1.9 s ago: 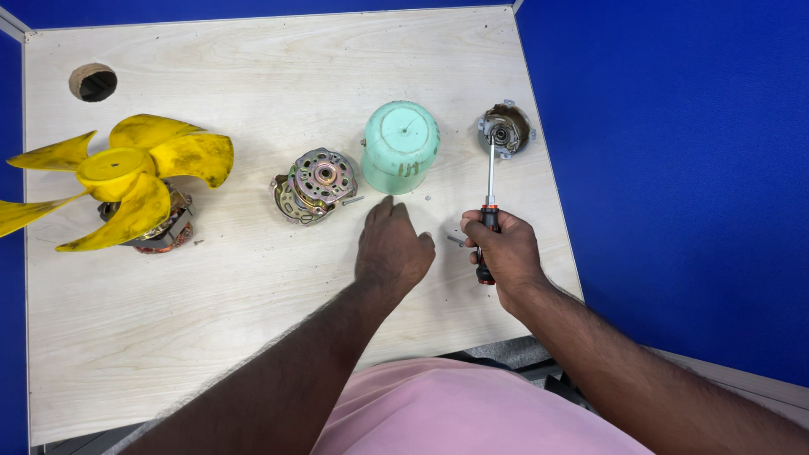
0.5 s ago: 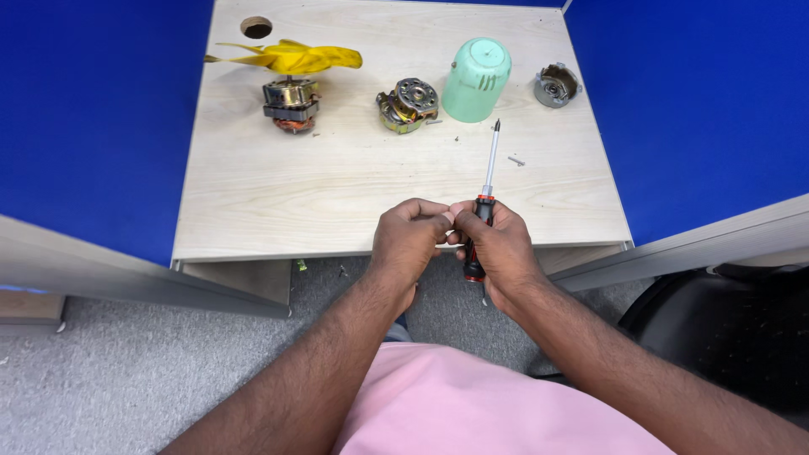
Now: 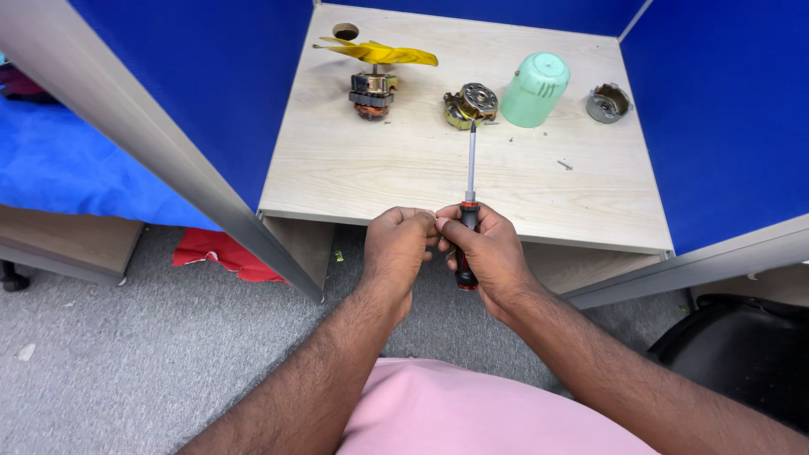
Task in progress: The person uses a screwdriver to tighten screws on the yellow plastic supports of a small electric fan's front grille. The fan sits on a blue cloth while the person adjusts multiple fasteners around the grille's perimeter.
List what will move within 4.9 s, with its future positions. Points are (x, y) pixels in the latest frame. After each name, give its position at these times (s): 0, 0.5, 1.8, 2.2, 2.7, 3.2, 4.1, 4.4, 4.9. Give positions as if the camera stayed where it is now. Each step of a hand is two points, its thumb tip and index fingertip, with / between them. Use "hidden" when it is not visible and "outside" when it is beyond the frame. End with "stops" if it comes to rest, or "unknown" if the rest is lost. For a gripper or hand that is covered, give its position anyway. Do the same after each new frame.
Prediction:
screwdriver with black and red handle: (469, 207) (288, 182) outside outside outside outside outside outside outside
left hand: (429, 215)/(432, 224) (248, 193)/(263, 202) outside outside outside outside outside outside outside
right hand: (442, 220)/(442, 220) (255, 209)/(265, 201) outside outside outside outside outside outside outside

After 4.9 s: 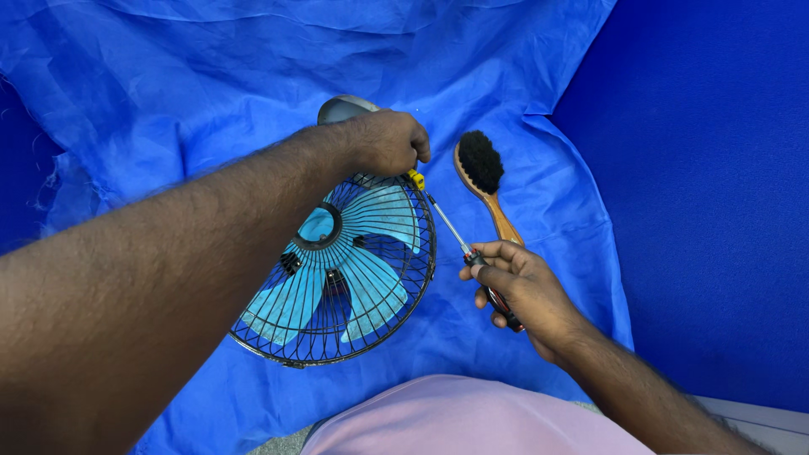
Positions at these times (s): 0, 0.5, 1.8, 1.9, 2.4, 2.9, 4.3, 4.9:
small electric fan with blue blades and black grille: (325, 250) (323, 255) (318, 263) stops
left hand: (408, 161)/(425, 160) (415, 171)/(410, 170) (406, 190)/(405, 182) (406, 189)/(401, 180) (405, 183)/(400, 175) (406, 184)/(403, 179) (414, 191)/(425, 196) (415, 194)/(420, 197)
right hand: (477, 268)/(471, 256) (474, 270)/(468, 256) (478, 258)/(478, 275) (472, 267)/(483, 270) stops

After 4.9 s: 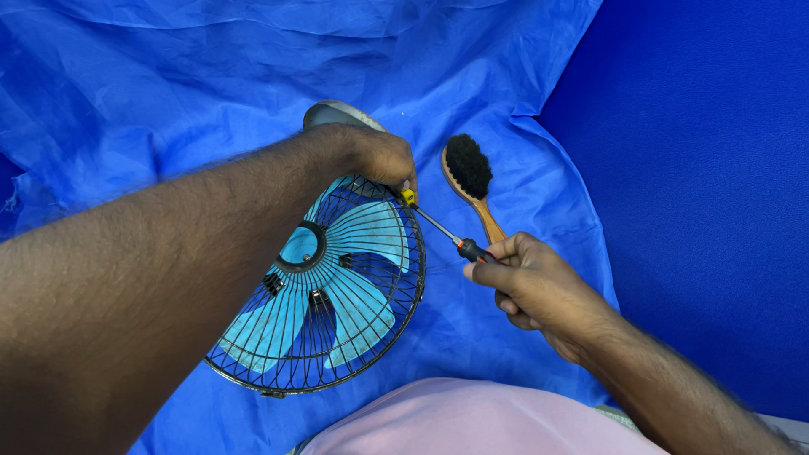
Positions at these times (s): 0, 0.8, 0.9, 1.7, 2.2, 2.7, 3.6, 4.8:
right hand: (472, 267)/(483, 268) (479, 252)/(481, 272) (482, 245)/(481, 269) (475, 266)/(484, 267) (476, 266)/(485, 270) (483, 261)/(487, 264) (482, 261)/(488, 265) (494, 244)/(479, 261)

